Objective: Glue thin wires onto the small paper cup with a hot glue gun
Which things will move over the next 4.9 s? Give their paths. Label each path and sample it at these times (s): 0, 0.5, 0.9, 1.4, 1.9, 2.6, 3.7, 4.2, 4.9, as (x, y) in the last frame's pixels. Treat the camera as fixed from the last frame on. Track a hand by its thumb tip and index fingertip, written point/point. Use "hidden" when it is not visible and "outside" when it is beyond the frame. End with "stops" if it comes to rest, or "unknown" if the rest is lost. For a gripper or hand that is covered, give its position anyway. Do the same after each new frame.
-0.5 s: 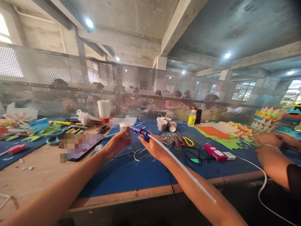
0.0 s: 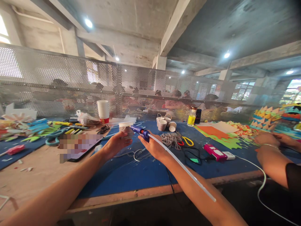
small paper cup: (125, 130) (124, 130) (125, 129) (125, 129) (125, 129) (127, 129) (133, 134) stops
blue hot glue gun: (142, 132) (143, 132) (143, 131) (143, 131) (143, 132) (148, 133) (146, 144) stops
left hand: (127, 135)/(129, 132) (127, 134)/(129, 131) (126, 134)/(129, 131) (126, 134)/(130, 130) (126, 134)/(130, 130) (125, 131)/(129, 130) (133, 136)/(137, 131) (135, 137)/(139, 133) (135, 137)/(140, 134)
right hand: (139, 137)/(143, 136) (140, 136)/(144, 136) (140, 136)/(144, 135) (140, 136)/(144, 134) (140, 136)/(143, 135) (146, 137)/(147, 141) (137, 137)/(140, 139) (141, 134)/(142, 135) (143, 132)/(144, 134)

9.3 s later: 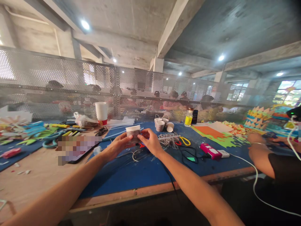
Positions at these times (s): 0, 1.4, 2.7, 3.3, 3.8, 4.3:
small paper cup: (133, 134) (128, 135) (126, 133) stops
blue hot glue gun: (142, 144) (144, 144) (149, 124) (143, 129) (142, 133) (141, 133)
left hand: (132, 136)/(137, 132) (132, 136)/(132, 135) (127, 136)/(130, 134) stops
right hand: (138, 136)/(141, 134) (147, 139)/(149, 141) (148, 129)/(150, 127) (140, 134)/(140, 132) (138, 137)/(140, 135) (138, 137)/(141, 135)

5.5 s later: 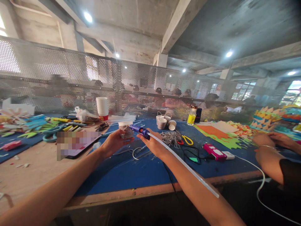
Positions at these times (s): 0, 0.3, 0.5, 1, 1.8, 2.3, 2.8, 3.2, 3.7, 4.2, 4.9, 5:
blue hot glue gun: (142, 132) (142, 131) (142, 131) (143, 131) (143, 131) (143, 131) (144, 131) (147, 127) (145, 133) (142, 142) stops
left hand: (126, 133)/(130, 129) (126, 133)/(130, 129) (125, 133)/(130, 129) (125, 133)/(130, 128) (125, 133)/(129, 127) (124, 132)/(129, 127) (124, 132)/(129, 127) (123, 132)/(129, 126) (125, 132)/(131, 128) (132, 134)/(135, 130) (134, 135)/(139, 133) (133, 135)/(139, 132)
right hand: (138, 135)/(143, 135) (138, 135)/(143, 135) (139, 135)/(143, 135) (139, 134)/(144, 134) (139, 134)/(144, 134) (139, 134)/(145, 134) (140, 134)/(144, 133) (142, 131)/(144, 131) (144, 136)/(146, 142) (138, 135)/(140, 134) stops

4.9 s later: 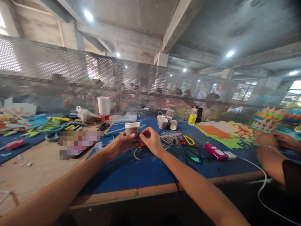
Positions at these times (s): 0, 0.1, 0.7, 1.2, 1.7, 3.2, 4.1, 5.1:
right hand: (140, 135)/(142, 135) (141, 135)/(142, 133) (140, 134)/(142, 133) (142, 131)/(143, 134) (144, 130)/(145, 133) (144, 132)/(146, 134) (143, 132)/(146, 134) (141, 133)/(143, 132)

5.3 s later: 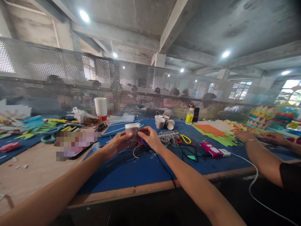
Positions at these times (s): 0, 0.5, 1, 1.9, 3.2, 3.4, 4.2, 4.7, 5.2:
blue hot glue gun: (143, 143) (143, 143) (143, 143) (143, 143) (143, 143) (143, 143) (143, 142) (144, 139) (150, 125)
right hand: (138, 133)/(141, 132) (138, 133)/(141, 134) (139, 133)/(140, 135) (140, 133)/(140, 134) (137, 134)/(139, 135) (137, 134)/(138, 134) (144, 138)/(149, 142) (140, 141)/(147, 142) (149, 129)/(151, 129)

